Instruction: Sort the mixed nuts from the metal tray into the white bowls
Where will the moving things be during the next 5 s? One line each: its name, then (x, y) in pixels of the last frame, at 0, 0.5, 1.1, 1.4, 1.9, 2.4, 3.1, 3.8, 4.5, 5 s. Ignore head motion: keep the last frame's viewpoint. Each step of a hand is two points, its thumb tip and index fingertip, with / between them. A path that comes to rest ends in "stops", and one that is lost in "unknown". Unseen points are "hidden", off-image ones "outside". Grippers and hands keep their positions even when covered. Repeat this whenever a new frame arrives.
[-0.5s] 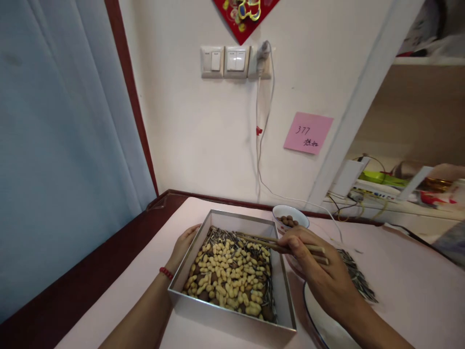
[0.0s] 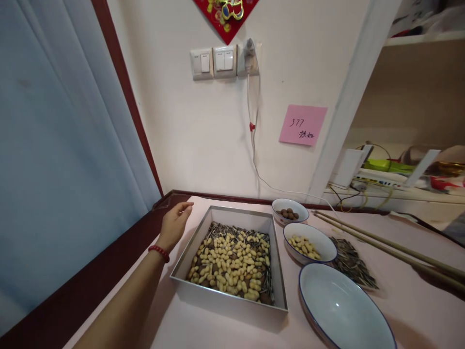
pair of wooden chopsticks: (297, 243) (325, 252) (229, 219) (234, 218) (277, 228) (344, 243) (242, 227) (316, 227) (265, 229) (235, 230)
left hand: (193, 206)/(193, 204) (212, 207)/(211, 201) (193, 228)/(196, 228) (190, 239)/(194, 237) (199, 233)/(197, 220) (199, 235)/(199, 221) (198, 238)/(201, 223) (198, 235)/(200, 221) (198, 235)/(200, 221) (197, 238)/(201, 222)

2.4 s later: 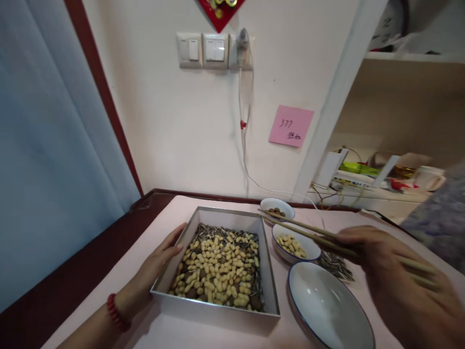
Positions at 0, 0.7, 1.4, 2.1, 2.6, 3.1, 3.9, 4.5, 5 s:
pair of wooden chopsticks: (336, 245) (233, 231) (310, 230) (258, 233) (226, 234) (225, 232) (231, 230) (369, 243) (381, 254)
striped sunflower seed: hidden hidden hidden hidden hidden hidden (199, 236) (282, 206) hidden
right hand: (366, 244)/(342, 239) (239, 214)/(239, 227) (320, 217)/(304, 226) unknown

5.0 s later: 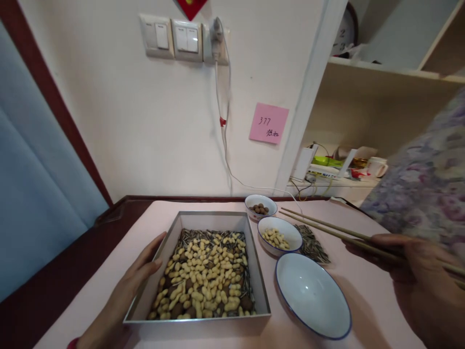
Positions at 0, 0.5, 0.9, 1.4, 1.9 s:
pair of wooden chopsticks: (352, 238) (256, 245) (248, 242) (269, 235) (270, 248)
right hand: (406, 244)/(380, 243) (261, 232)/(258, 248) (252, 230)/(253, 248) (271, 225)/(268, 243) (270, 236)/(273, 258)

